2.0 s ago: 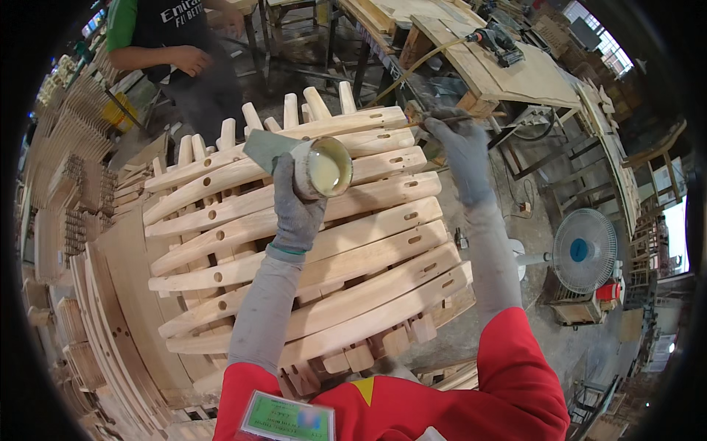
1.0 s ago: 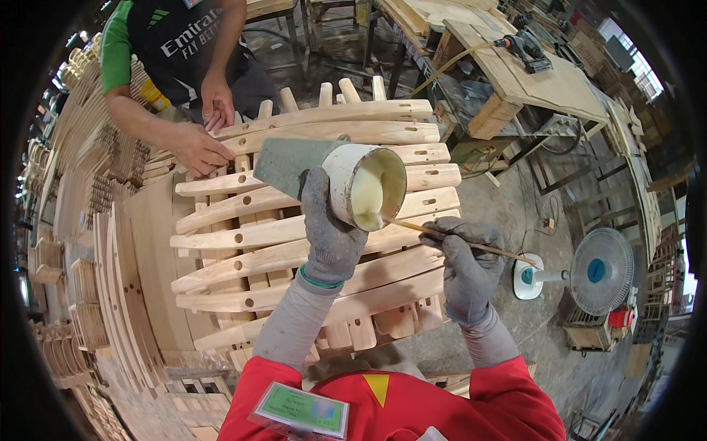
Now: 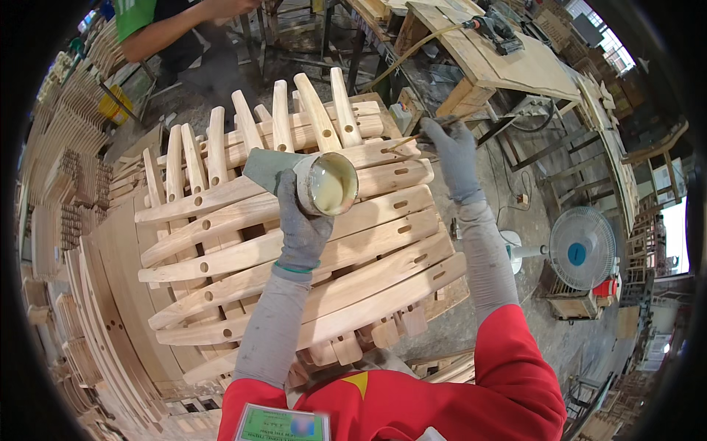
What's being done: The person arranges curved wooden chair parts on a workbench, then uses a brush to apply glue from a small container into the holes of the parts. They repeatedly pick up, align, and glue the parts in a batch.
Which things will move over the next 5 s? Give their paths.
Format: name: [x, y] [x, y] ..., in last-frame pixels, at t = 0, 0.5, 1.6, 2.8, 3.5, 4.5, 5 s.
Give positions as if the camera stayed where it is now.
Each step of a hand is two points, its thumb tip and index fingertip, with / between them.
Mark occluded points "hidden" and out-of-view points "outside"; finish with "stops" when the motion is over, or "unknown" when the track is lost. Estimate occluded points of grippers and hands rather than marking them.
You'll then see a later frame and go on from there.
thin wooden glue brush: [433, 129] [420, 117] [410, 257] [446, 153] [419, 151] [423, 252] [434, 223]
left hand: [279, 175]/[304, 160] [282, 176]/[302, 161] [278, 186]/[292, 165] [287, 178]/[305, 162] [287, 178]/[307, 161] [287, 189]/[304, 169] [292, 184]/[310, 166]
right hand: [423, 123]/[423, 123] [395, 124]/[408, 125] [396, 260]/[396, 248] [435, 148]/[436, 150] [407, 151]/[413, 149] [407, 261]/[412, 249] [444, 224]/[443, 214]

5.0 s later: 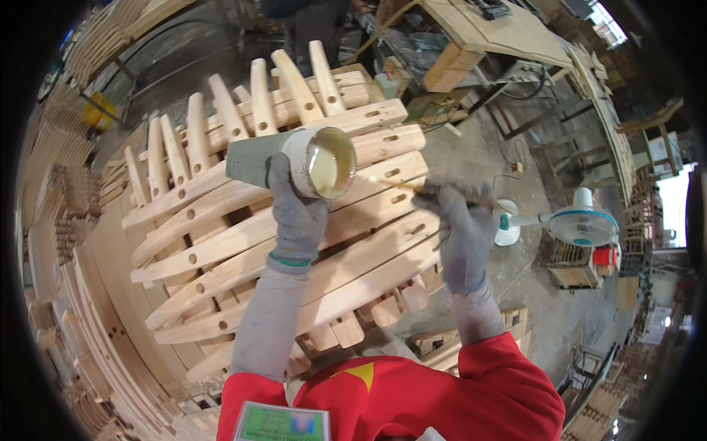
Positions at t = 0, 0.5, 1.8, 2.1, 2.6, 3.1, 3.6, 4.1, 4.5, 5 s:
white glue cup with grey-green sheet: [316, 162] [326, 157] [328, 160] [328, 165] [320, 168] [332, 169] [339, 165] [342, 165] [344, 166] [348, 169]
thin wooden glue brush: [433, 191] [453, 161] [434, 145] [469, 168] [418, 248] [430, 225] [453, 188] [436, 193] [430, 184] [476, 206]
left hand: [277, 159]/[296, 139] [289, 150]/[304, 134] [292, 152]/[308, 135] [290, 156]/[308, 138] [281, 172]/[296, 149] [300, 173]/[306, 144] [300, 152]/[324, 138] [303, 152]/[325, 139] [307, 152]/[328, 139] [306, 155]/[333, 136]
right hand: [444, 192]/[442, 181] [453, 153]/[447, 151] [403, 156]/[415, 157] [438, 170]/[442, 160] [404, 252]/[406, 238] [432, 223]/[435, 211] [454, 184]/[452, 182] [413, 197]/[418, 192] [405, 197]/[415, 189] [454, 202]/[460, 183]

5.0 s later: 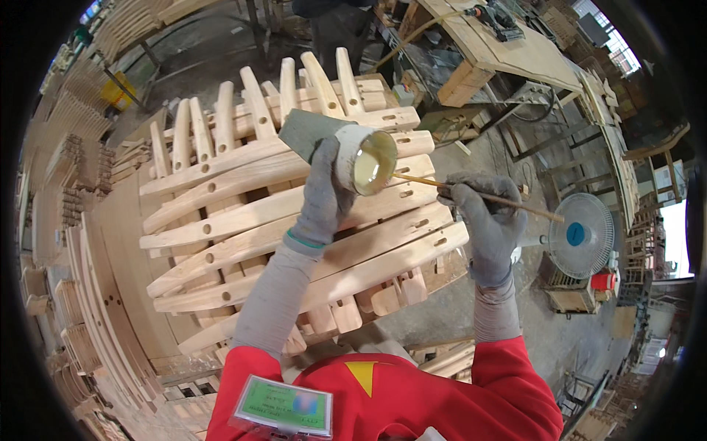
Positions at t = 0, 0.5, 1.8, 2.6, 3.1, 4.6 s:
white glue cup with grey-green sheet: [361, 159] [232, 197] [156, 200] [157, 198] [161, 196] [167, 190]
thin wooden glue brush: [473, 194] [367, 285] [197, 127] [198, 135] [211, 212] [208, 148]
left hand: [326, 141]/[350, 129] [182, 216]/[208, 171] [135, 212]/[147, 186] [135, 214]/[147, 187] [138, 211]/[150, 184] [143, 206]/[157, 178]
right hand: [453, 190]/[459, 174] [361, 292]/[360, 292] [186, 144]/[201, 137] [185, 149]/[187, 140] [201, 219]/[193, 208] [197, 167]/[210, 163]

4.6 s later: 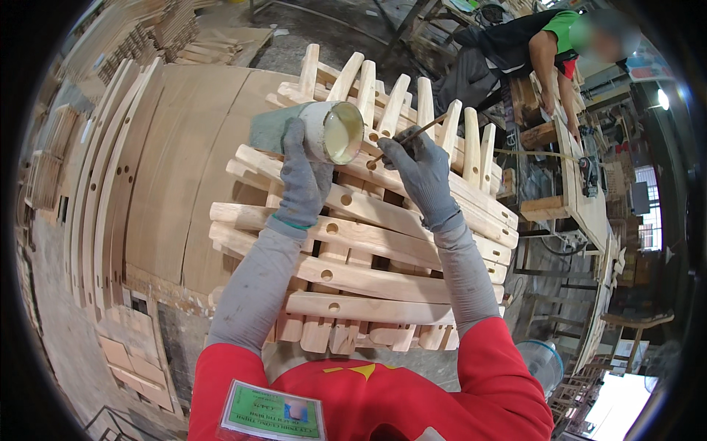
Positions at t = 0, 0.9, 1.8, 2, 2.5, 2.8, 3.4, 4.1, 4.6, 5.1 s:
thin wooden glue brush: [408, 138] [421, 209] [395, 175] [385, 175] [387, 173] [439, 170] [431, 193] [397, 205] [373, 217] [403, 212]
right hand: [387, 143]/[392, 147] [407, 205]/[411, 195] [369, 182]/[377, 181] [356, 183]/[370, 182] [359, 183]/[370, 182] [402, 172]/[405, 166] [414, 192]/[424, 182] [372, 211]/[375, 206] [339, 228]/[351, 218] [386, 218]/[383, 204]

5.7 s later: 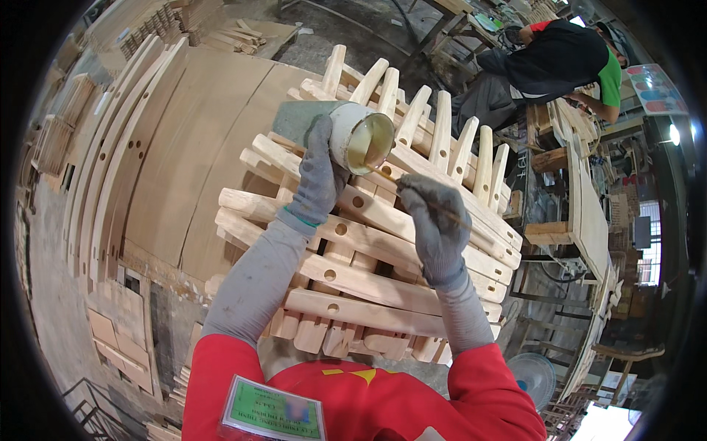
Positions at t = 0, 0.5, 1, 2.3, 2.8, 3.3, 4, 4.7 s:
white glue cup with grey-green sheet: [358, 138] [360, 139] [350, 132] [366, 140] [368, 138] [372, 143] [388, 142] hidden
thin wooden glue brush: [426, 202] [426, 207] [418, 253] [475, 230] [428, 227] [440, 216] [407, 329] [379, 335]
left hand: [320, 119]/[348, 112] [321, 120]/[351, 112] [339, 126]/[347, 104] [334, 114]/[361, 106] [331, 115]/[359, 111] [336, 118]/[365, 112] [353, 116]/[374, 112] unknown
right hand: [410, 197]/[415, 187] [419, 207]/[427, 197] [393, 257]/[396, 246] [436, 225]/[447, 213] [416, 224]/[423, 215] [438, 212]/[443, 204] [390, 328]/[397, 315] [353, 330]/[360, 322]

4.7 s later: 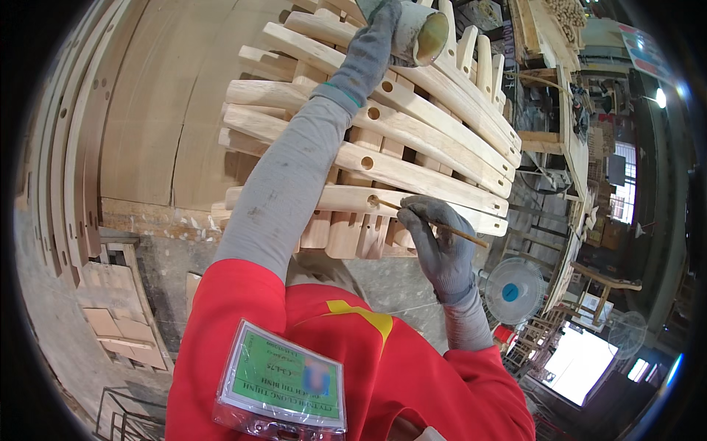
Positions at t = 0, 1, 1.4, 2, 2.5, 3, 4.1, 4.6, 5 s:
white glue cup with grey-green sheet: hidden [419, 37] [398, 30] [385, 22] [439, 176] [525, 258] [531, 236] [468, 178] [462, 178]
thin wooden glue brush: [432, 222] [432, 179] [413, 168] [517, 231] [545, 280] [563, 284] [541, 287] [532, 222] [522, 216]
right hand: [403, 220]/[410, 210] [410, 178]/[412, 168] [386, 168]/[394, 162] [509, 228]/[507, 219] [541, 274]/[543, 267] [553, 274]/[563, 272] [537, 288]/[543, 281] [533, 220]/[528, 215] [521, 212]/[518, 208]

